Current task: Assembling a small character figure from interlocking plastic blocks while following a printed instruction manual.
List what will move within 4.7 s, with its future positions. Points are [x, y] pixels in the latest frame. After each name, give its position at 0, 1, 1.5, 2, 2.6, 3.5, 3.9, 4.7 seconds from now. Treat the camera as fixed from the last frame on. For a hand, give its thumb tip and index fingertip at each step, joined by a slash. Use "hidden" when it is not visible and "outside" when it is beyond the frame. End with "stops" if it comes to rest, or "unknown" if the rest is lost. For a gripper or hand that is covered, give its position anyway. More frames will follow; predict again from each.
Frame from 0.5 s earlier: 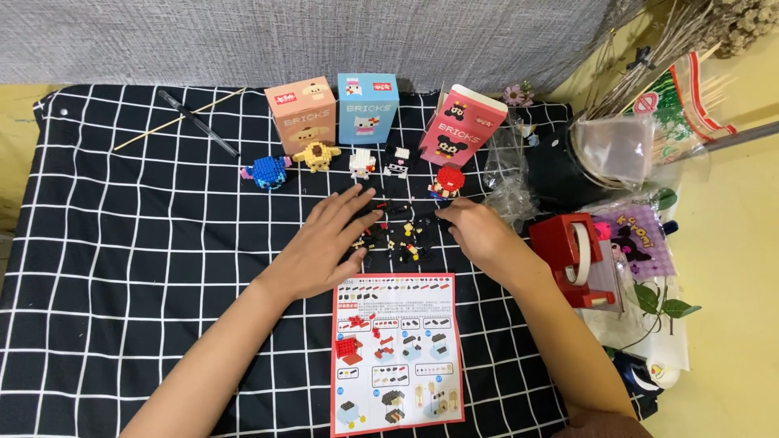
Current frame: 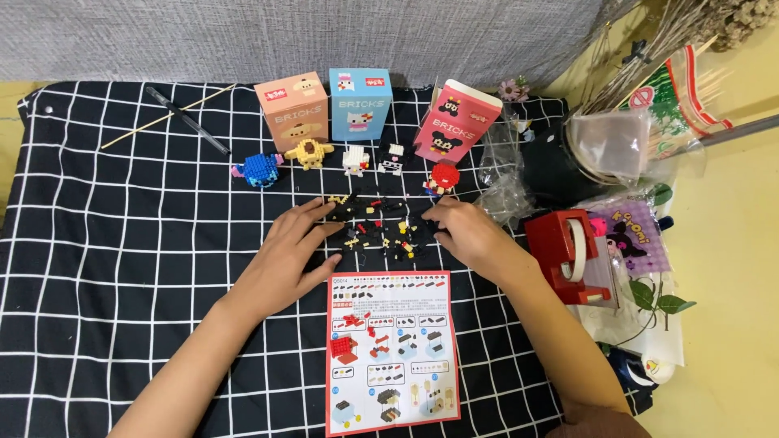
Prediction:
left hand: [339, 257]/[344, 230] [341, 252]/[343, 248] [345, 253]/[350, 248] [345, 253]/[351, 249] [347, 252]/[351, 248] [345, 251]/[346, 250] [349, 254]/[353, 249] [344, 248]/[339, 231]
right hand: [441, 237]/[430, 223] [439, 230]/[432, 220] [428, 241]/[420, 235] [426, 253]/[419, 248] [437, 249]/[428, 240] [433, 251]/[432, 250] [424, 251]/[415, 237] [417, 222]/[391, 210]

